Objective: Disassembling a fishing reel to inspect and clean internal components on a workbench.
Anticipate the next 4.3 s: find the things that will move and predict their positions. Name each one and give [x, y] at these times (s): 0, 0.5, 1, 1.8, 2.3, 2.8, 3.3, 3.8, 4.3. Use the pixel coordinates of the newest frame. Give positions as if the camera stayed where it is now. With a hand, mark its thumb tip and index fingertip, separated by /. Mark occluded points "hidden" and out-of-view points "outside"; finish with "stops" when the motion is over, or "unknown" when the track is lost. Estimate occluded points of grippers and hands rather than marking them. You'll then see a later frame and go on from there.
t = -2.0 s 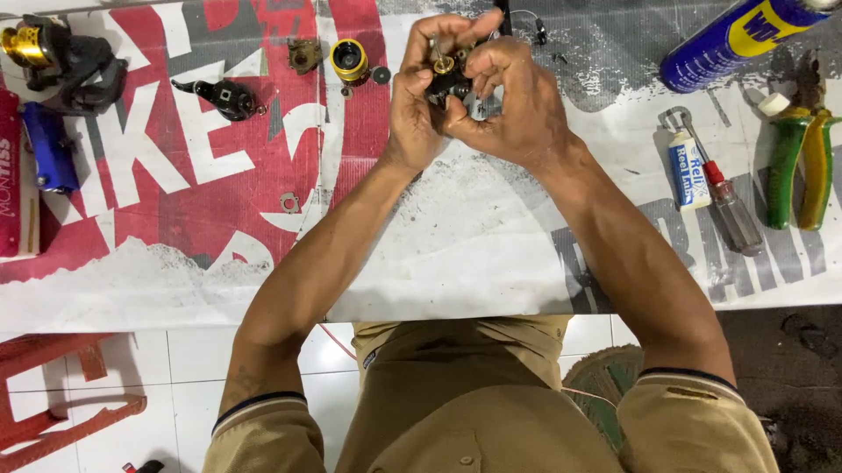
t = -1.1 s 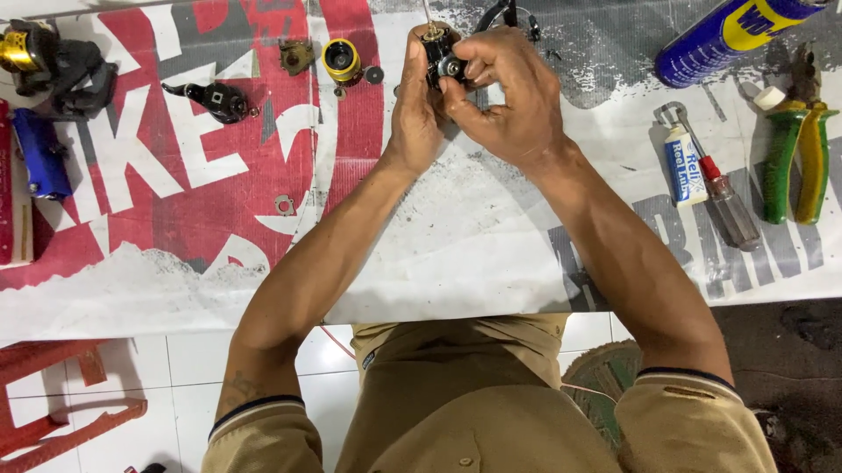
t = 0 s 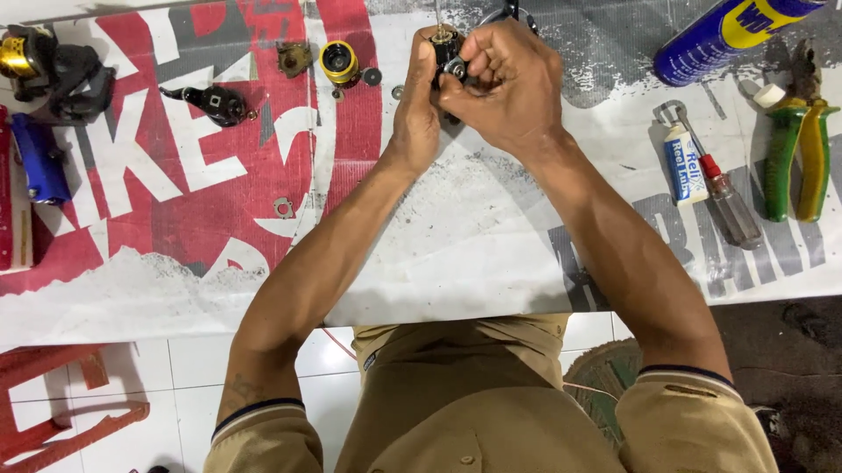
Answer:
black fishing reel body: [449, 59] [443, 57] [439, 52] [461, 22] [461, 18] [463, 22] [467, 26] stops
left hand: [427, 52]/[460, 40] [416, 44]/[455, 52] [412, 38]/[445, 16] [441, 39]/[431, 21] [443, 43]/[442, 23] [447, 49]/[445, 30] [450, 50]/[449, 32] [452, 50]/[450, 32] [452, 57]/[423, 9]
right hand: [456, 73]/[466, 58] [445, 72]/[459, 55] [464, 54]/[468, 44] [473, 45]/[478, 34] [480, 42]/[478, 25] [484, 37]/[480, 33] [481, 33]/[481, 40] [483, 34]/[483, 35] [484, 39]/[488, 33]

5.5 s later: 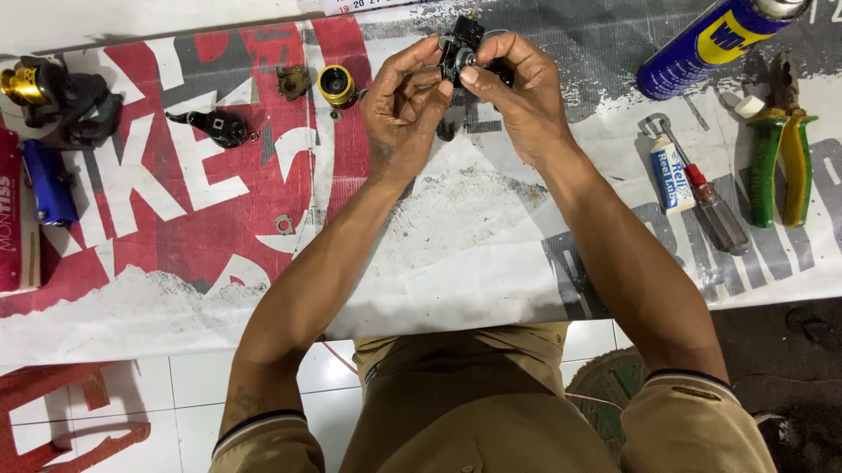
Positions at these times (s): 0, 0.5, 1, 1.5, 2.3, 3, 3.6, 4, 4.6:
black fishing reel body: [459, 51] [462, 56] [431, 103] [416, 108] [419, 103] [415, 103] [419, 113] [421, 118] [407, 107]
left hand: [445, 86]/[430, 45] [451, 90]/[429, 43] [391, 63]/[445, 46] [385, 54]/[427, 81] [352, 65]/[417, 88] [382, 86]/[379, 52] [379, 75]/[436, 109] [384, 78]/[434, 118] [354, 58]/[413, 92]
right hand: [465, 72]/[481, 67] [481, 66]/[483, 68] [445, 108]/[456, 87] [423, 128]/[438, 98] [426, 118]/[438, 99] [426, 118]/[433, 100] [434, 127]/[442, 117] [435, 131]/[439, 119] [419, 120]/[425, 103]

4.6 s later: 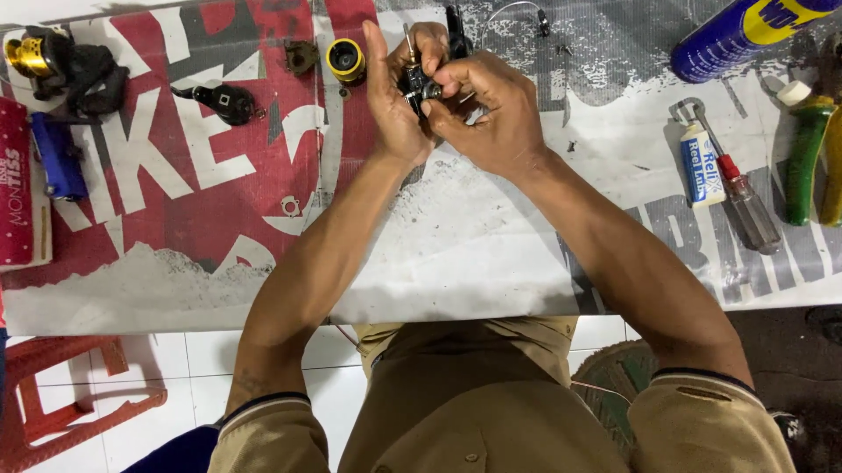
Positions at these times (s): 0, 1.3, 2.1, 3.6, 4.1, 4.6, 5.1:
black fishing reel body: [420, 88] [419, 71] [414, 71] [436, 63] [443, 72] [451, 78] [425, 75]
left hand: [364, 35]/[426, 73] [355, 33]/[420, 46] [385, 35]/[449, 11] [411, 46]/[452, 31] [427, 61]/[460, 39] [436, 62]/[470, 60] [409, 36]/[444, 49]
right hand: [432, 102]/[439, 85] [445, 86]/[438, 58] [429, 105]/[438, 69] [438, 89]/[455, 66] [438, 87]/[455, 74] [453, 88]/[462, 94] [427, 93]/[440, 83]

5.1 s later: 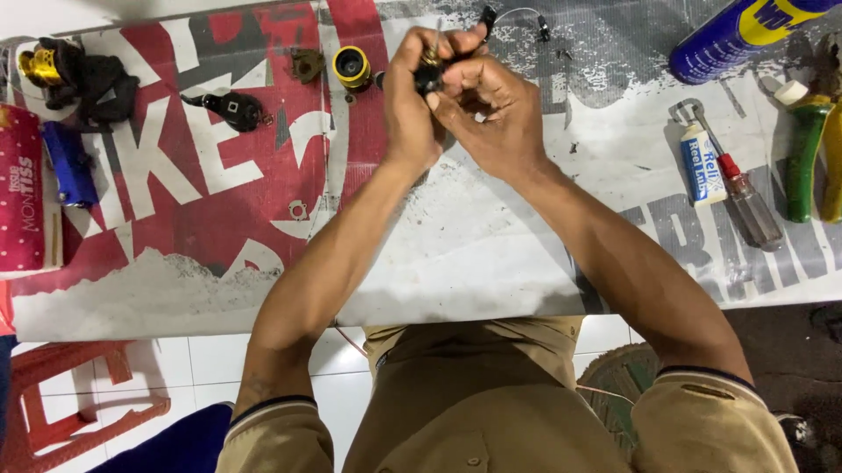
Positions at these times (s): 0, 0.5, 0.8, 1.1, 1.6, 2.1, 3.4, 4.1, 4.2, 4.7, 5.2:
black fishing reel body: [429, 79] [425, 82] [457, 60] [459, 56] [463, 61] [435, 84] [421, 78] [430, 94] stops
left hand: [413, 41]/[447, 54] [387, 34]/[432, 61] [437, 53]/[455, 16] [442, 63]/[463, 20] [455, 68]/[468, 27] [387, 52]/[456, 62] [363, 93]/[436, 56] [348, 99]/[440, 74] [342, 96]/[427, 72] [352, 85]/[436, 77] [352, 77]/[431, 81]
right hand: [431, 97]/[444, 87] [450, 83]/[477, 56] [477, 62]/[523, 19] [477, 63]/outside [481, 67]/outside [455, 91]/[473, 23] [443, 94]/[442, 76] [471, 71]/[473, 32] [468, 79]/[458, 63] [469, 99]/[473, 102] [467, 99]/[483, 116]

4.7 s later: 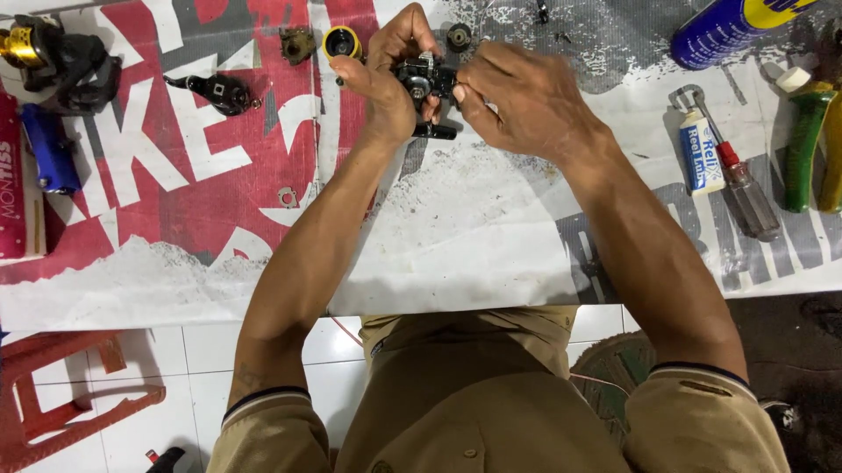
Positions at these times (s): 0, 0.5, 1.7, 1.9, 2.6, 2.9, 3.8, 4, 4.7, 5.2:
black fishing reel body: [422, 80] [424, 77] [418, 71] [421, 71] [424, 69] [437, 66] [431, 64] [430, 62] [442, 53] [435, 53]
left hand: [342, 66]/[431, 59] [342, 57]/[426, 64] [336, 41]/[415, 59] [336, 44]/[428, 62] [335, 28]/[421, 59] [355, 9]/[463, 45] [349, 18]/[450, 53] [348, 35]/[444, 29] [434, 60]/[456, 31] [422, 62]/[446, 33]
right hand: [464, 83]/[469, 86] [463, 82]/[480, 101] [460, 77]/[453, 101] [462, 77]/[464, 84] [463, 75]/[464, 84] [482, 62]/[479, 54] [477, 59]/[482, 95] [478, 59]/[467, 87] [494, 66]/[485, 88] [482, 73]/[482, 81]

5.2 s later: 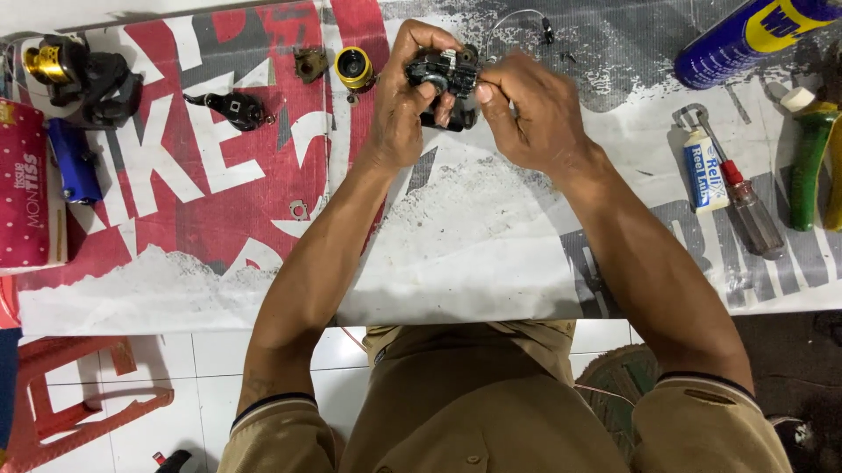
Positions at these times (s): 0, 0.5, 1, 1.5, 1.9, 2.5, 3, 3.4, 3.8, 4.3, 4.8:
black fishing reel body: [441, 72] [444, 78] [444, 82] [444, 79] [443, 76] [450, 71] [457, 66] [465, 69] stops
left hand: [428, 83]/[452, 53] [441, 96]/[453, 56] [445, 99]/[445, 62] [441, 93]/[443, 58] [429, 85]/[443, 55] [434, 75]/[454, 49] [444, 82]/[483, 38] [459, 92]/[487, 45] [460, 94]/[488, 50] [459, 96]/[491, 54] [454, 86]/[485, 50]
right hand: [486, 91]/[487, 98] [484, 98]/[487, 93] [485, 95]/[486, 103] [482, 97]/[483, 106] [483, 89]/[487, 106] [494, 77]/[479, 101] [466, 87]/[480, 60] [464, 87]/[480, 63] [461, 95]/[483, 69] [462, 95]/[487, 72] [459, 95]/[479, 71]

